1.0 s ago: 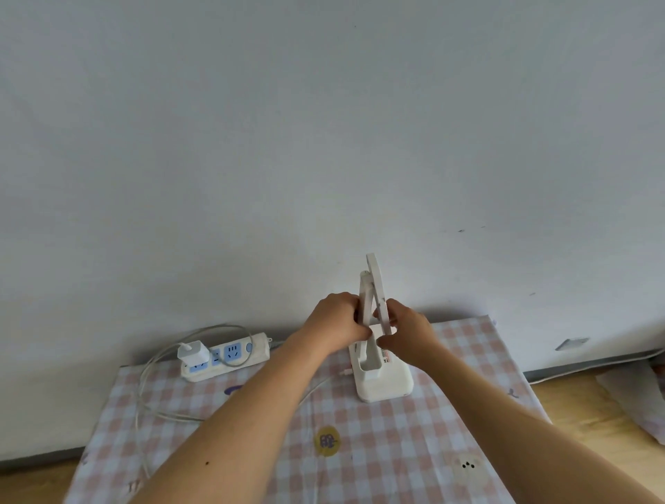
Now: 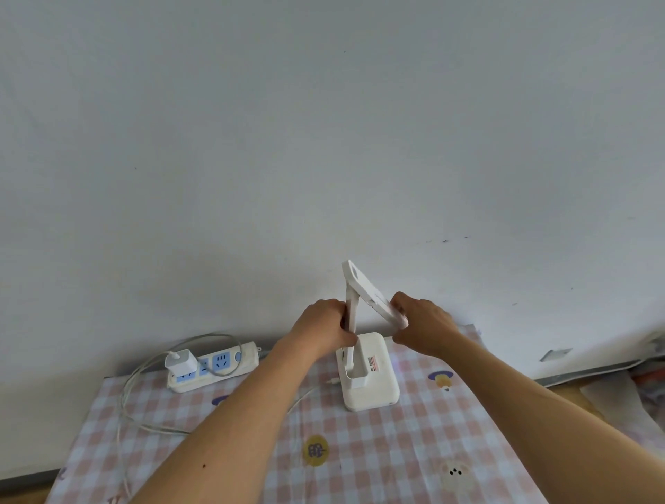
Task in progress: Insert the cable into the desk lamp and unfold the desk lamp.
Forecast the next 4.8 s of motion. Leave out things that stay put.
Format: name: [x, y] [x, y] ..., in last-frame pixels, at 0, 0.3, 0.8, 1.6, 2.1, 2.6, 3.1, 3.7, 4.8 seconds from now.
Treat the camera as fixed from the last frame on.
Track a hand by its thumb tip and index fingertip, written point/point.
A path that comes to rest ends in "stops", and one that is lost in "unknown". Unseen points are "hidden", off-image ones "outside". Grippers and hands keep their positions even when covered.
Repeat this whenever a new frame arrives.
left hand: [353, 339]/[343, 332] [356, 337]/[346, 332] [358, 336]/[349, 328] [357, 337]/[355, 328] [356, 337]/[350, 328] [357, 336]/[349, 328] [360, 335]/[352, 326] [370, 330]/[359, 325] [364, 335]/[354, 324]
right hand: [396, 331]/[394, 309] [412, 323]/[407, 301] [402, 331]/[401, 292] [411, 322]/[401, 307] [420, 309]/[418, 293] [440, 275]/[445, 263] [439, 294]/[441, 265] [389, 395]/[385, 337] [382, 395]/[381, 340]

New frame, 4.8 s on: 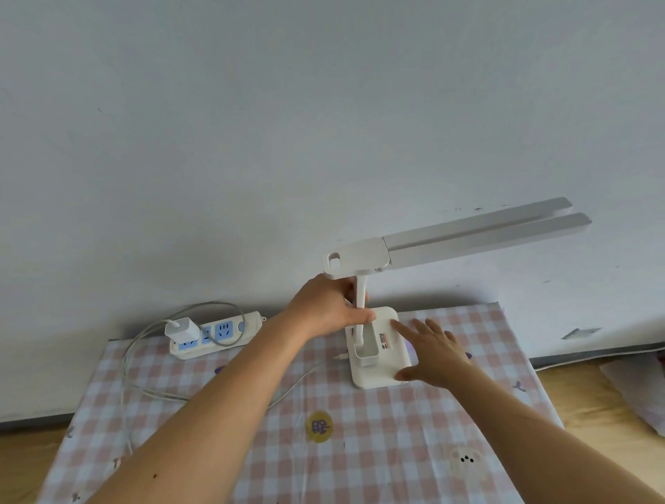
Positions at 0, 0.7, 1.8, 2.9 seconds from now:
left hand: [376, 315]/[365, 302] [378, 359]/[363, 313] [372, 359]/[362, 313] [372, 359]/[358, 310]
right hand: [393, 374]/[395, 316] [400, 359]/[402, 327] [395, 365]/[399, 331] [387, 367]/[395, 331]

